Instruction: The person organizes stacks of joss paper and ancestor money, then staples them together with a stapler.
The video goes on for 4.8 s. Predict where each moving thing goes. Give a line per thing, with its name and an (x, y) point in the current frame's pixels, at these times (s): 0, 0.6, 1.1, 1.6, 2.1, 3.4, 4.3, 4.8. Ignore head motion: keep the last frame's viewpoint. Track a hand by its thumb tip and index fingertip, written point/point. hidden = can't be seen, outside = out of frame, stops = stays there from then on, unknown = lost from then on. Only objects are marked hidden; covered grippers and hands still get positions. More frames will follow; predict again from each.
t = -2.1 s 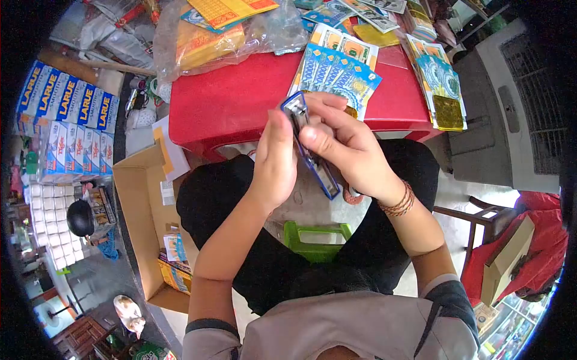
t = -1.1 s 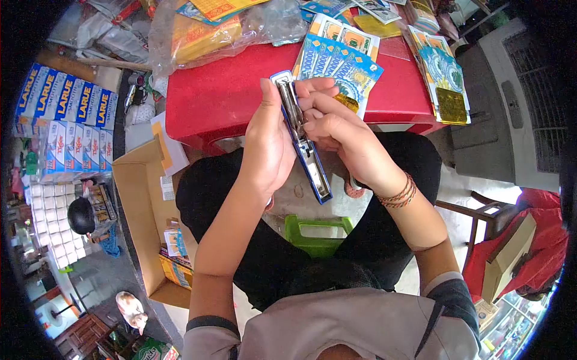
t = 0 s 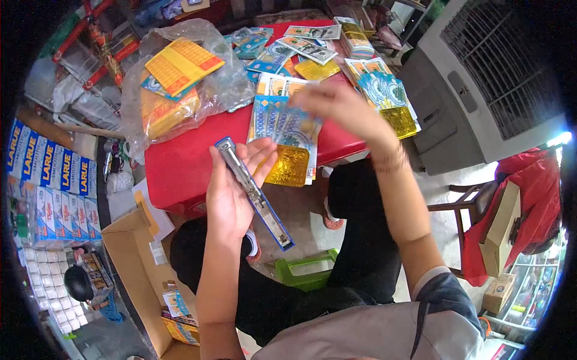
blue stapler: (254, 193) (232, 194) (238, 192) (244, 191) (238, 196) (178, 195) (183, 189) (185, 184)
small blue and white staple box: hidden hidden hidden hidden hidden (191, 151) (174, 145) (176, 142)
left hand: (205, 149)/(242, 153) (194, 147)/(224, 154) (202, 143)/(234, 149) (206, 142)/(238, 148) (189, 144)/(235, 149) (181, 162)/(180, 160) (161, 152)/(168, 141) (164, 149)/(168, 136)
right hand: (299, 100)/(291, 107) (314, 40)/(327, 36) (313, 44)/(321, 35) (321, 45)/(321, 37) (294, 42)/(293, 29) (196, 160)/(183, 138) (175, 157)/(153, 142) (180, 152)/(155, 140)

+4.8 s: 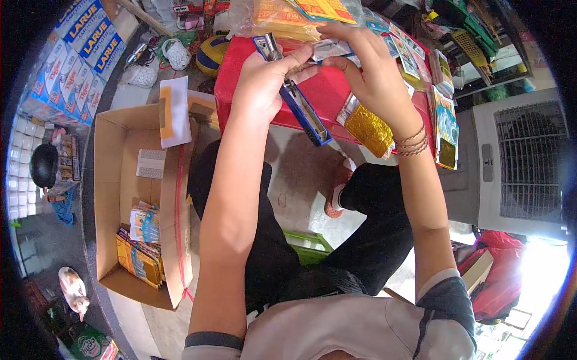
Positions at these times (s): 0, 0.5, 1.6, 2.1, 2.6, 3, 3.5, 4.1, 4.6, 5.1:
blue stapler: (292, 92) (284, 73) (270, 39) (280, 44) (280, 45) (298, 51) (249, 37) (244, 80) (257, 82) (302, 93)
small blue and white staple box: (330, 49) (325, 65) (299, 63) (303, 71) (302, 72) (305, 74) (307, 71) outside stops
short strip of staples: hidden hidden hidden hidden hidden hidden hidden (330, 95) (324, 83) (385, 91)
strip of staples: hidden hidden hidden hidden hidden hidden (288, 43) (268, 36) (282, 37) (334, 54)
left hand: (308, 46)/(306, 39) (316, 44)/(305, 37) (298, 42)/(279, 45) (306, 49)/(288, 48) (287, 51)/(284, 44) (294, 56)/(289, 44) (278, 36)/(264, 38) (259, 35)/(245, 37) (274, 35)/(263, 37) (323, 49)/(310, 49)
right hand: (330, 60)/(327, 31) (326, 79)/(328, 49) (299, 81)/(311, 49) (304, 84)/(317, 45) (305, 88)/(323, 34) (305, 90)/(326, 35) (303, 88)/(312, 47) (313, 4)/outside (326, 91)/(335, 83) (346, 63)/(339, 51)

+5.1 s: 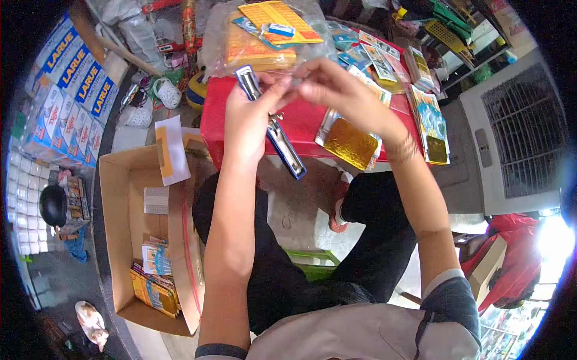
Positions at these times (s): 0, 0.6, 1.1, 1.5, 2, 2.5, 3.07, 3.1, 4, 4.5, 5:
blue stapler: (272, 124) (354, 146) (357, 158) (354, 157) (356, 158) (366, 168) (388, 165) (388, 161) (372, 166) (348, 158) (333, 140)
short strip of staples: (344, 108) (422, 112) (407, 142) (400, 140) (409, 129) hidden hidden hidden hidden hidden hidden
left hand: (284, 80)/(272, 82) (345, 80)/(363, 111) (355, 95)/(373, 116) (355, 94)/(373, 115) (347, 89)/(368, 112) (344, 110)/(374, 120) (350, 124)/(378, 123) (349, 126)/(376, 125) (352, 96)/(386, 119) (322, 93)/(356, 102) (313, 105)/(341, 107)
right hand: (304, 89)/(299, 78) (393, 114)/(388, 109) (375, 146)/(378, 136) (372, 142)/(376, 135) (377, 132)/(381, 115) (390, 128)/(380, 118) (378, 126)/(373, 127) (377, 126)/(371, 126) (372, 139)/(386, 104) (367, 163)/(389, 107) (354, 171)/(367, 108)

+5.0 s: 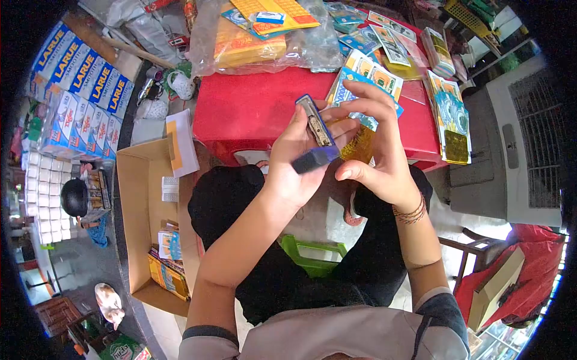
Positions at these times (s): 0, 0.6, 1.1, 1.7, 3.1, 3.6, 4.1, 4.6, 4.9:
blue stapler: (317, 139) (373, 124) (387, 141) (503, 188) (508, 183) (502, 172) (327, 244) (326, 229) (331, 228)
left hand: (292, 101)/(327, 101) (308, 120)/(352, 99) (351, 133)/(356, 88) (347, 119)/(308, 73) (355, 131)/(331, 95) (364, 148)/(354, 103) (261, 70)/(255, 59) (253, 30)/(243, 29) (242, 16)/(233, 18)
right hand: (330, 180)/(347, 103) (345, 134)/(357, 87) (350, 160)/(384, 107) (511, 192)/(515, 178) (515, 184)/(522, 179) (482, 150)/(505, 141) (333, 238)/(319, 223) (334, 225)/(320, 216) (338, 231)/(322, 216)

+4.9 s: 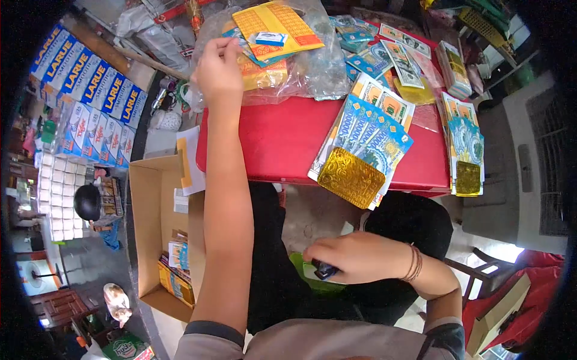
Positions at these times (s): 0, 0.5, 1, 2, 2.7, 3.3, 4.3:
blue stapler: (325, 268) (283, 33) (377, 139) (408, 198) (401, 208) (415, 201) (416, 149)
small blue and white staple box: (270, 39) (266, 40) (336, 103) (378, 157) (376, 176) (389, 157) (168, 255)
strip of staples: hidden (211, 50) (257, 59) (376, 147) hidden hidden hidden
left hand: (238, 41)/(231, 42) (214, 52)/(211, 43) (247, 75)/(251, 46) (344, 153)/(354, 134) (350, 172)/(365, 153) (376, 171)/(397, 127) (168, 260)/(162, 259)
right hand: (332, 270)/(316, 256) (267, 53)/(280, 34) (332, 130)/(355, 101) (374, 179)/(403, 160) (364, 194)/(393, 172) (375, 182)/(405, 163) (419, 122)/(412, 114)

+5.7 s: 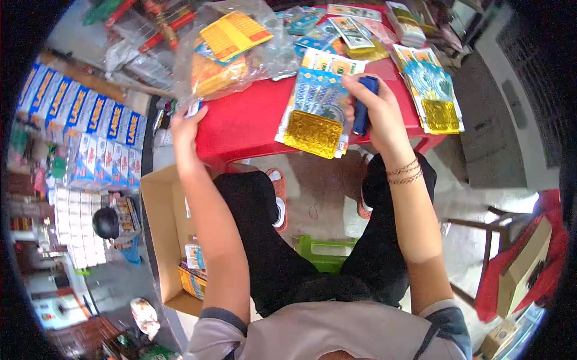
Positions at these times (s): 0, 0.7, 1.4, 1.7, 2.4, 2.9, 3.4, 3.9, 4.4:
blue stapler: (364, 105) (387, 91) (392, 105) (389, 113) (373, 119) (318, 187) (317, 158) (343, 140) (348, 128)
fanned joss money stack with gold foil: (321, 102) (321, 102) (321, 102) (326, 104) (326, 102) (326, 99) (324, 94) (334, 85) (341, 82)
left hand: (202, 108)/(193, 105) (200, 104)/(190, 97) (234, 110)/(225, 100) (297, 162)/(304, 142) (302, 149)/(308, 129) (295, 148)/(299, 127) (290, 144)/(294, 122) (313, 146)/(320, 137) (323, 145)/(329, 138)
right hand: (347, 80)/(349, 82) (373, 81)/(379, 69) (382, 89)/(380, 88) (381, 93)/(377, 92) (357, 104)/(365, 89) (306, 168)/(314, 157) (306, 136)/(323, 125) (330, 112)/(344, 107) (336, 93)/(353, 93)

